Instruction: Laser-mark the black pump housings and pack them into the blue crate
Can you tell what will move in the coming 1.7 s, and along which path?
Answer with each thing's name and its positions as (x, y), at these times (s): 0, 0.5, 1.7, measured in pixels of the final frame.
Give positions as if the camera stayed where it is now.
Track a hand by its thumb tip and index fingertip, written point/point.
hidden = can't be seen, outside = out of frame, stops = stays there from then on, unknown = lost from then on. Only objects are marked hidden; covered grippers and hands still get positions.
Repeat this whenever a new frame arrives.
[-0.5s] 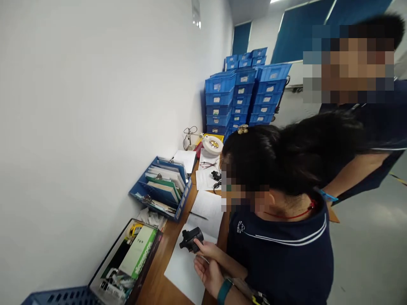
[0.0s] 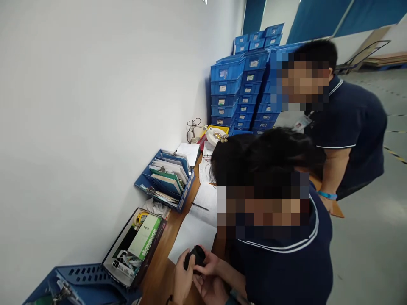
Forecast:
black pump housing: (196, 257) outside hidden
left hand: (192, 255)/(190, 251) outside unknown

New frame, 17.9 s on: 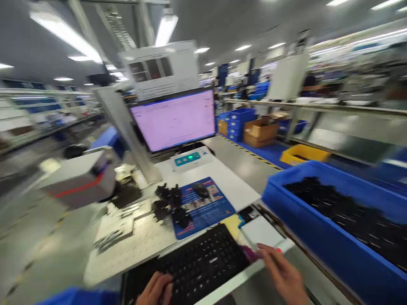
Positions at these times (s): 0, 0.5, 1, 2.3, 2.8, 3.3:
black pump housing: (182, 218) (182, 218) (182, 218) (146, 273) (126, 290) outside
black pump housing: (160, 209) (160, 209) (160, 209) (160, 209) (164, 209) (114, 276)

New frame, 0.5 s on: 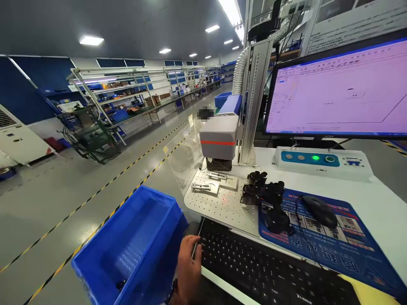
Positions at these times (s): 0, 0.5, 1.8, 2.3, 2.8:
black pump housing: (277, 220) (277, 220) (225, 234) (206, 229) (116, 249)
black pump housing: (251, 195) (251, 195) (251, 195) (255, 196) (204, 215)
left hand: (198, 245)/(201, 240) (217, 223)/(218, 215) (227, 241)/(218, 221) (210, 235)/(200, 217) (123, 250)/(108, 247)

